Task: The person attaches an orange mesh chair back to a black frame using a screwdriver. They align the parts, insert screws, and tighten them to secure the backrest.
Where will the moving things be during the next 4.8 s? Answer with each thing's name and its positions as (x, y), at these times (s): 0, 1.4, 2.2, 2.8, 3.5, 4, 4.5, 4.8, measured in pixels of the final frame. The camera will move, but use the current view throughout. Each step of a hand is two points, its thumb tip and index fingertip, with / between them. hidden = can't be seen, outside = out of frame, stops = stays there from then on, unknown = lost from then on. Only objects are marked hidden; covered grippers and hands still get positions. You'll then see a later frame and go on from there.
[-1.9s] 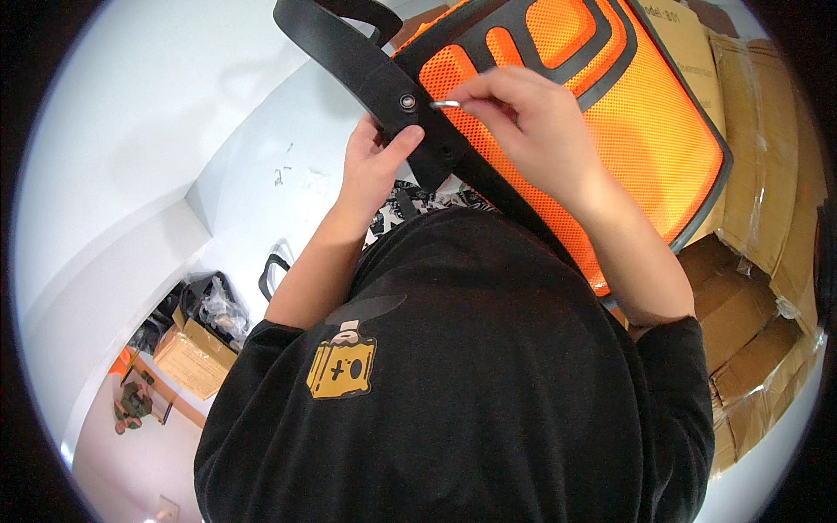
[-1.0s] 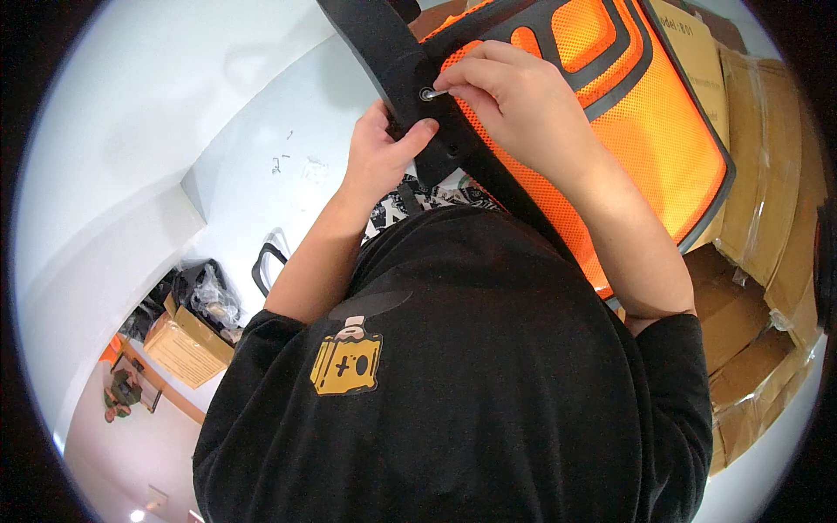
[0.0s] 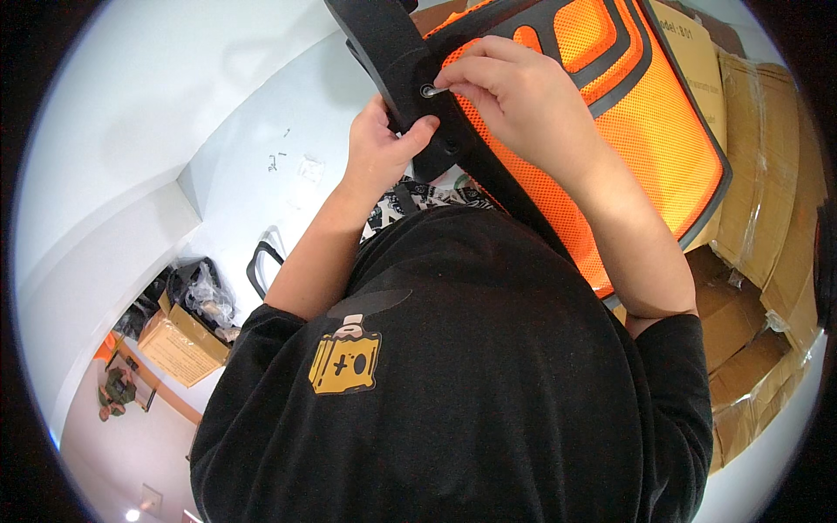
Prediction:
orange mesh chair backrest: (619, 124) (620, 121) (600, 133) (618, 124) (627, 121) (632, 122) (646, 112) (653, 110)
right hand: (467, 84)/(451, 78) (465, 79)/(446, 69) (451, 124)/(451, 104) (467, 80)/(452, 73) (464, 73)/(451, 71) (459, 75)/(453, 69) (467, 66)/(457, 69) (469, 67)/(455, 70)

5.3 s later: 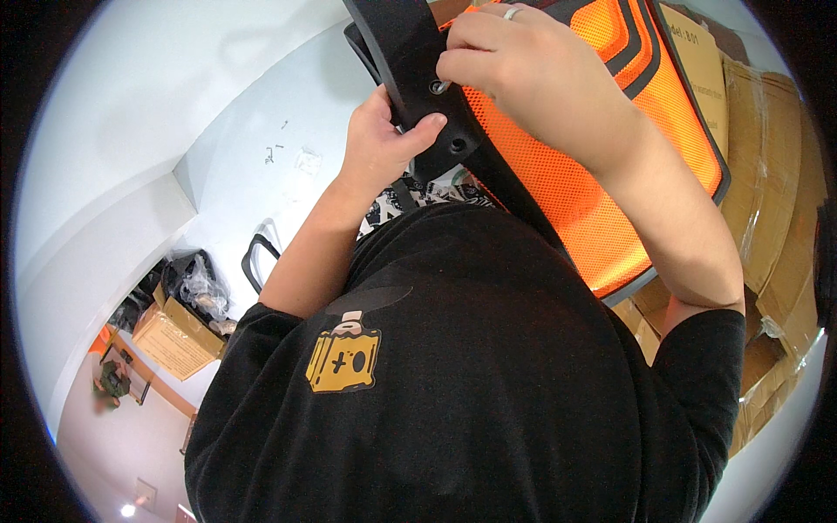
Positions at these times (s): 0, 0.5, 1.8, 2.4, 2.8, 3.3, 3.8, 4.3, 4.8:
orange mesh chair backrest: (662, 115) (630, 128) (610, 139) (610, 139) (628, 135) (630, 132) (650, 131) (653, 129) (659, 152)
black loop armrest: (407, 47) (410, 49) (413, 49) (418, 47) (422, 49) (424, 48) (422, 48) (436, 42) (473, 43)
silver hex key: (445, 85) (450, 87) (447, 115) (420, 121) (492, 80) (464, 87) (456, 87) (469, 83) (510, 88)
left hand: (440, 117)/(427, 93) (440, 119)/(430, 93) (440, 122)/(428, 92) (446, 133)/(428, 86) (447, 124)/(431, 90) (451, 129)/(432, 85) (451, 127)/(432, 86) (459, 123)/(439, 79) (499, 129)/(483, 94)
right hand: (479, 78)/(461, 72) (486, 89)/(471, 75) (447, 147)/(457, 109) (411, 140)/(427, 122) (503, 105)/(511, 64) (493, 95)/(480, 80) (507, 80)/(477, 72) (513, 82)/(492, 75) (535, 89)/(532, 79)

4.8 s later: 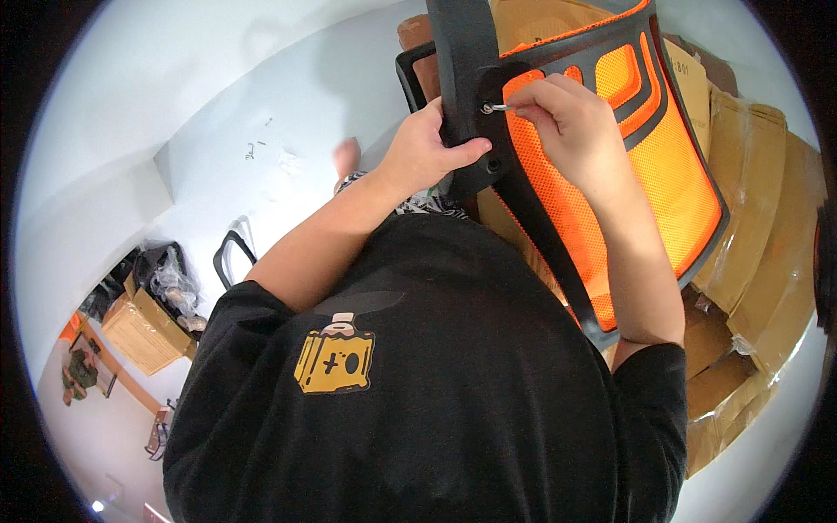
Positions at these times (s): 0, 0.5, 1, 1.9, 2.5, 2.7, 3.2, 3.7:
orange mesh chair backrest: (638, 177) (650, 181) (636, 173) (566, 193) (559, 198) (597, 177) (577, 193) (579, 192)
silver hex key: (500, 107) (507, 98) (493, 100) (469, 100) (480, 107) (480, 113) (494, 120) (491, 118)
left hand: (484, 145)/(471, 110) (493, 129)/(481, 101) (428, 47)/(471, 53) (424, 49)/(473, 63) (423, 47)/(472, 69) (421, 51)/(468, 70) (432, 55)/(470, 92) (431, 49)/(474, 77)
right hand: (524, 110)/(522, 100) (532, 98)/(524, 91) (517, 101)/(511, 96) (498, 95)/(484, 91) (500, 114)/(503, 110) (490, 125)/(504, 122) (505, 134)/(505, 134) (502, 133)/(502, 135)

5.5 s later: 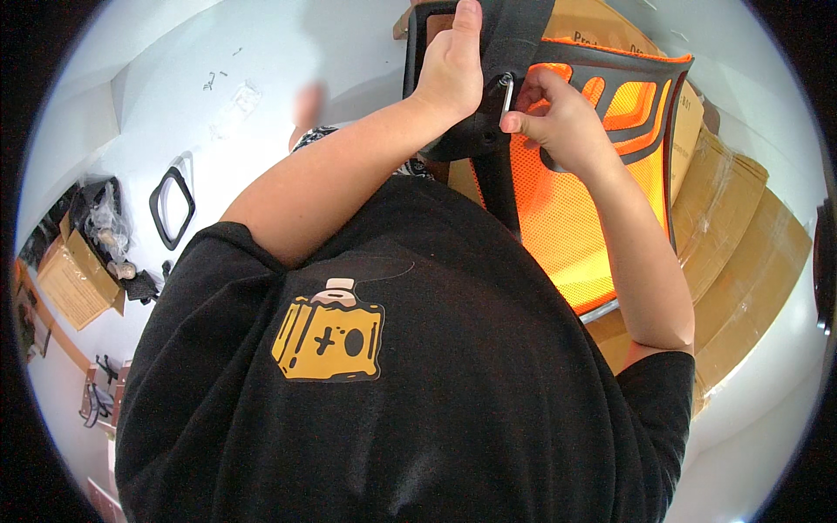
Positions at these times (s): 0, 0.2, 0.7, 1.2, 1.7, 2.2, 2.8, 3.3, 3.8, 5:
orange mesh chair backrest: (578, 190) (618, 182) (590, 179) (593, 176) (621, 183) (606, 176) (592, 165) (575, 161) (583, 186) (597, 261)
black loop armrest: (513, 35) (511, 35) (505, 37) (527, 31) (534, 19) (526, 28) (481, 30) (476, 51) (527, 61) (586, 115)
silver hex key: (507, 97) (503, 97) (491, 93) (506, 85) (500, 93) (611, 176) (597, 165) hidden hidden hidden
left hand: (459, 1)/(499, 24) (453, 3)/(496, 19) (445, 6)/(509, 34) outside/(532, 31) outside/(533, 20) (495, 14)/(528, 28) (451, 16)/(478, 32) (345, 87)/(350, 89) (229, 173)/(231, 178) (242, 125)/(247, 130)
right hand: (493, 123)/(519, 96) (479, 123)/(518, 88) (454, 107)/(512, 87) (464, 101)/(540, 72) (522, 106)/(518, 90) (611, 177)/(607, 174) (592, 170)/(596, 170) (604, 166)/(615, 163) (472, 126)/(473, 125) (554, 158)/(550, 159)

